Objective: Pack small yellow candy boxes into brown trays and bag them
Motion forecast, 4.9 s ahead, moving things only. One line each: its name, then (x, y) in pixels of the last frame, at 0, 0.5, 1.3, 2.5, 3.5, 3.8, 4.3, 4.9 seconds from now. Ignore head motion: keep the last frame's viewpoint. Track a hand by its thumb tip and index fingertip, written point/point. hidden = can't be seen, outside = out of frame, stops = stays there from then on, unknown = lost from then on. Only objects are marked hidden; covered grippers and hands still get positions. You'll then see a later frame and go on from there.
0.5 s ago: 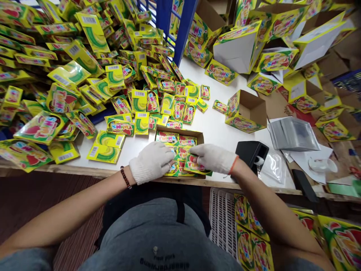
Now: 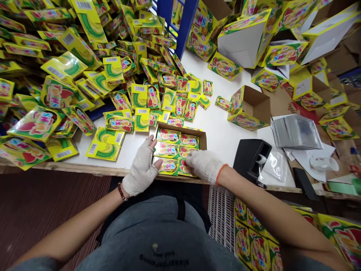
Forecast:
small yellow candy box: (142, 120) (142, 120) (142, 120) (141, 120) (187, 150) (185, 151) stops
small yellow candy box: (153, 120) (153, 120) (153, 120) (153, 120) (153, 120) (150, 118) (146, 116) (183, 125)
left hand: (161, 162)/(157, 141) (155, 154)/(153, 140) (152, 153)/(154, 140) (151, 127)/(142, 116) (180, 162)/(177, 164) (154, 133)/(158, 132) (148, 118)/(148, 115) (174, 121)/(173, 125)
right hand: (194, 169)/(192, 166) (189, 165)/(182, 164) (183, 162)/(183, 166) (181, 145)/(179, 147) (197, 146)/(193, 147) (191, 151)/(189, 150) (186, 153)/(182, 149) (192, 133)/(188, 134)

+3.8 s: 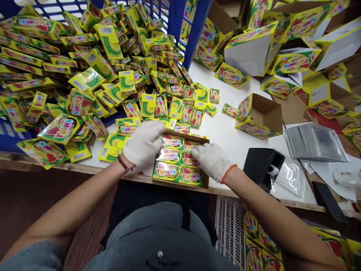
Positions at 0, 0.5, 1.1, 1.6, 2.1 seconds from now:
small yellow candy box: (158, 125) (154, 123) (189, 132) (193, 149) (192, 147)
left hand: (161, 139)/(165, 138) (155, 124)/(156, 122) (180, 129)/(179, 132) (182, 146)/(184, 144) (178, 164)/(177, 161)
right hand: (197, 157)/(195, 156) (192, 160)/(188, 156) (197, 140)/(194, 141) (200, 154)/(197, 146) (198, 152)/(193, 144)

